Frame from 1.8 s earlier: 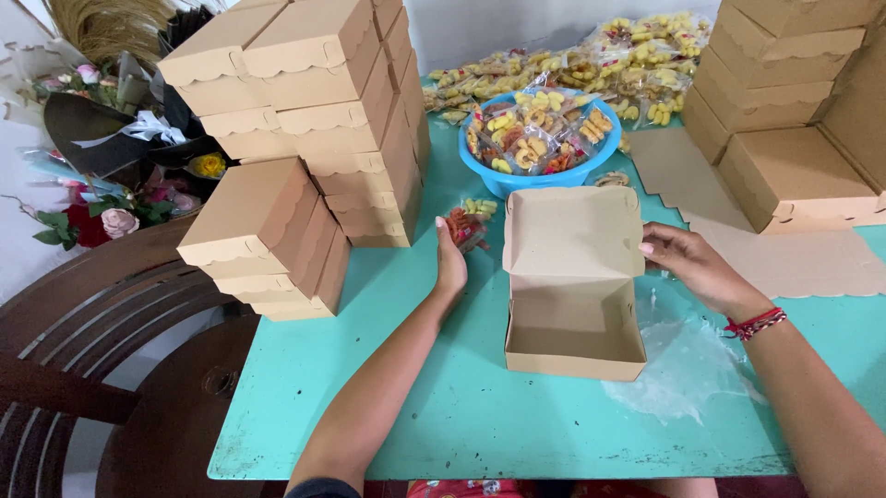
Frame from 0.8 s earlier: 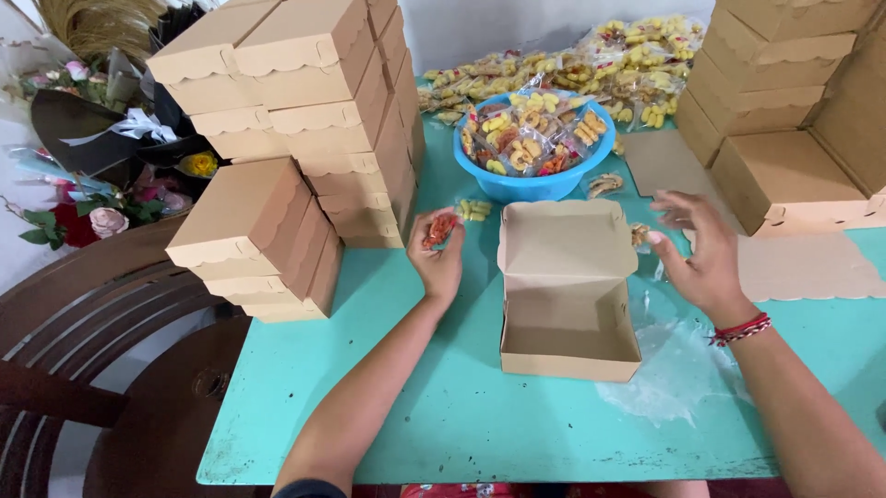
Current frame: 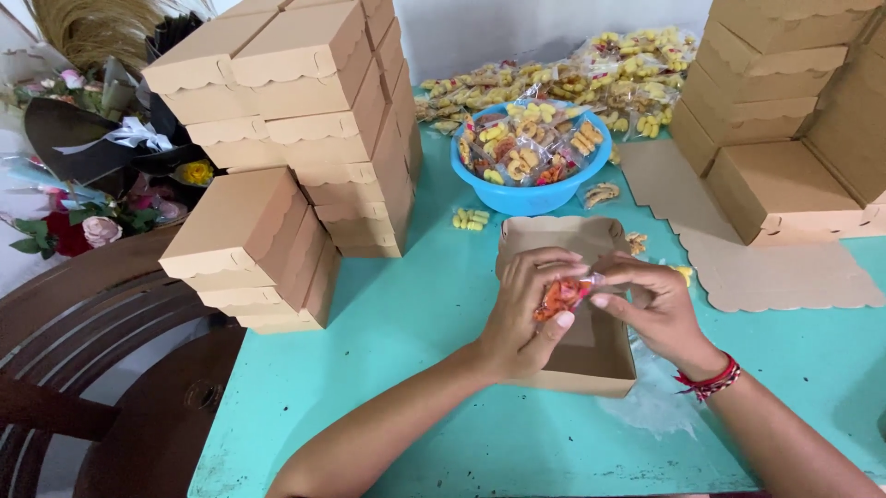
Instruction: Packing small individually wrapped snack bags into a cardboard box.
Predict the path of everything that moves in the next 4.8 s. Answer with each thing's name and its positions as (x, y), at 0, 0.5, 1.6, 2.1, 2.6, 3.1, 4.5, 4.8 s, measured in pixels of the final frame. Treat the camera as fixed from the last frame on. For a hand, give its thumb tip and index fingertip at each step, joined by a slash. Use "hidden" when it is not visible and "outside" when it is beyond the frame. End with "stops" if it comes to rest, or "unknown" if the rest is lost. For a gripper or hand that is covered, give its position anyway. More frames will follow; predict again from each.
red-orange snack bag: (562, 296) (589, 271) (581, 280) (550, 341) (530, 335) (499, 335) (512, 311) (508, 314)
yellow puff snack bag: (471, 219) (471, 219) (471, 219) (471, 219) (471, 219) hidden (457, 230) (450, 219)
open cardboard box with scalloped lid: (565, 307) (565, 307) (565, 307) (565, 307) (565, 284) (535, 286) (532, 267) (532, 267)
left hand: (569, 313)/(584, 267) (482, 248)/(487, 220) (503, 251)/(472, 209) (506, 250)/(478, 219) (495, 247)/(476, 223) (505, 282)/(499, 224) (457, 260)/(466, 235) (451, 246)/(457, 228)
right hand: (591, 296)/(588, 289) (618, 261)/(614, 256) (613, 263)/(604, 267) (584, 325)/(563, 329) (549, 364)/(533, 343) (522, 350)/(515, 353) (525, 289)/(501, 287) (517, 302)/(509, 299)

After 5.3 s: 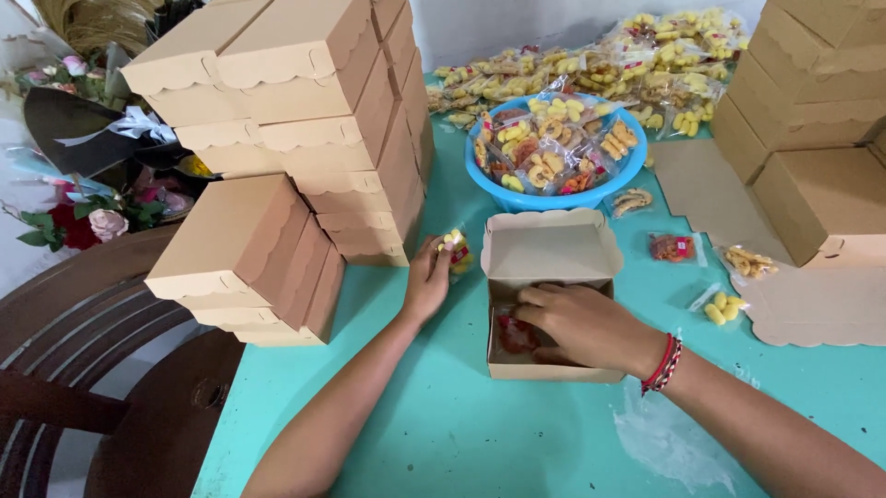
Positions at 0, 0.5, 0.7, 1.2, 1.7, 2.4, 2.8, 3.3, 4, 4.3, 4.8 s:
yellow puff snack bag: (455, 250) (465, 262) (464, 261) (456, 248) (448, 244) (447, 245) (448, 246) (451, 255) (455, 259) (456, 263) (498, 283)
left hand: (449, 242)/(459, 238) (458, 249)/(466, 241) (456, 249)/(463, 238) (442, 246)/(440, 218) (444, 250)/(435, 233) (444, 254)/(429, 245) (444, 257)/(428, 249) (446, 266)/(434, 266) (451, 269)/(435, 278) (458, 271)/(436, 279) (505, 298)/(473, 296)
right hand: (536, 353)/(521, 321) (538, 348)/(518, 317) (537, 343)/(523, 323) (541, 345)/(532, 338) (539, 343)/(530, 335) (540, 342)/(532, 335) (537, 345)/(527, 334) (536, 345)/(530, 335) (525, 335)/(526, 316) (524, 326)/(508, 273) (513, 328)/(507, 247)

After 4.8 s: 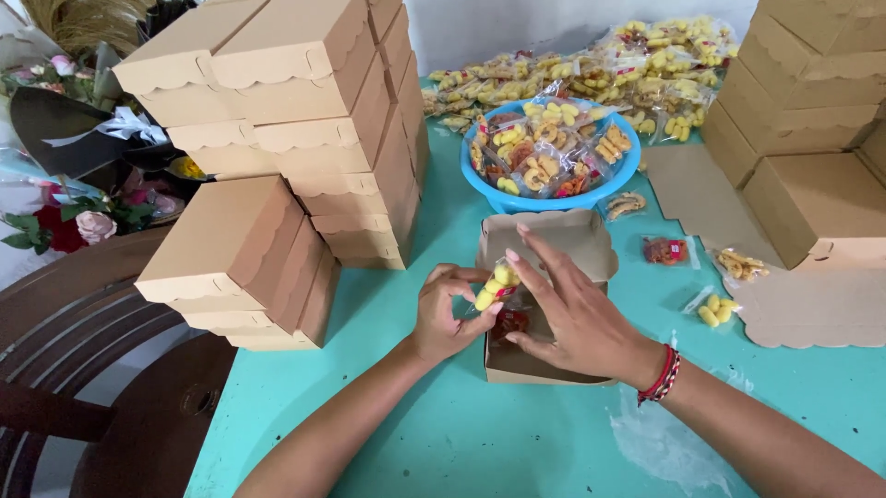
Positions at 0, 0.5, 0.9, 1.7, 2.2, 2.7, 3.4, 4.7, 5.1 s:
yellow puff snack bag: (496, 286) (514, 293) (511, 298) (509, 308) (509, 311) (522, 321) (533, 328) stops
left hand: (501, 302)/(470, 299) (527, 320)/(490, 307) (464, 308)/(475, 280) (496, 284)/(497, 268) (491, 279)/(483, 307) (491, 277)/(481, 309) stops
right hand: (510, 332)/(505, 251) (516, 324)/(507, 256) (514, 330)/(505, 264) (514, 344)/(496, 271) (519, 349)/(499, 277) (540, 356)/(510, 294) (552, 358)/(525, 306) (546, 362)/(525, 312) (543, 359)/(523, 308)

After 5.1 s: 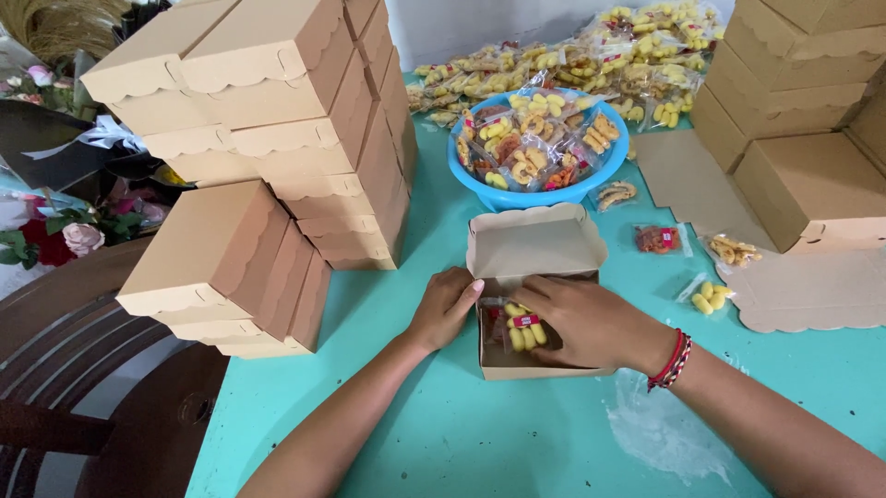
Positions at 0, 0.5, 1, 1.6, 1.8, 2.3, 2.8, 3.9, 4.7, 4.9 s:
right hand: (535, 354)/(513, 303) (542, 356)/(520, 302) (545, 357)/(531, 313) (543, 355)/(529, 311) (542, 353)/(526, 309) (541, 353)/(520, 303) (540, 355)/(514, 300) (538, 355)/(508, 303) (547, 303)/(526, 264) (613, 265)/(603, 230)

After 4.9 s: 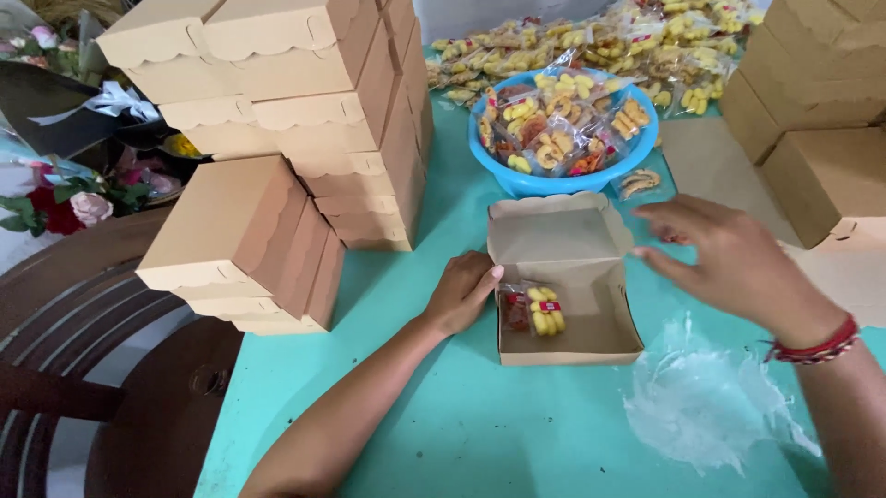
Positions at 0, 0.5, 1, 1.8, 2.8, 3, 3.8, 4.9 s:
tan stick snack bag: (760, 245) (747, 241) (752, 249) (716, 229) hidden hidden (734, 211) (734, 211)
tan ring snack bag: (638, 183) (638, 183) (638, 183) (638, 183) (647, 198) (662, 188) (638, 223) (617, 231)
left hand: (498, 268)/(490, 294) (500, 268)/(493, 291) (502, 266)/(507, 280) (501, 268)/(512, 276) (502, 268)/(513, 273) (503, 268)/(513, 272) (501, 268)/(504, 286) (500, 268)/(496, 290)
right hand: (643, 257)/(635, 220) (754, 243)/(739, 219) (744, 260)/(739, 231) (734, 237)/(717, 235) (655, 219)/(649, 186) (674, 200)/(664, 189) (651, 247)/(640, 179) (612, 273)/(617, 196)

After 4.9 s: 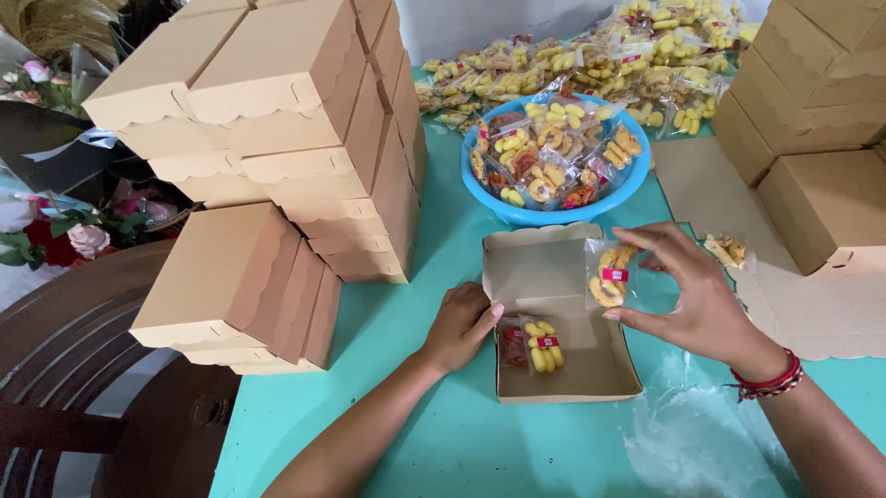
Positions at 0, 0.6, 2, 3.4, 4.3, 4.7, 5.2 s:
tan ring snack bag: (612, 275) (592, 305) (570, 338) (579, 341) (582, 339) stops
left hand: (498, 305)/(496, 323) (498, 305)/(492, 326) (507, 305)/(490, 330) (503, 304)/(486, 328) (503, 304)/(498, 321) (505, 306)/(506, 303) (513, 311)/(513, 310)
right hand: (609, 314)/(611, 238) (590, 348)/(586, 271) (586, 372)/(572, 311) (598, 370)/(578, 323) (587, 356)/(582, 325) (624, 264)/(624, 239) (632, 261)/(617, 254)

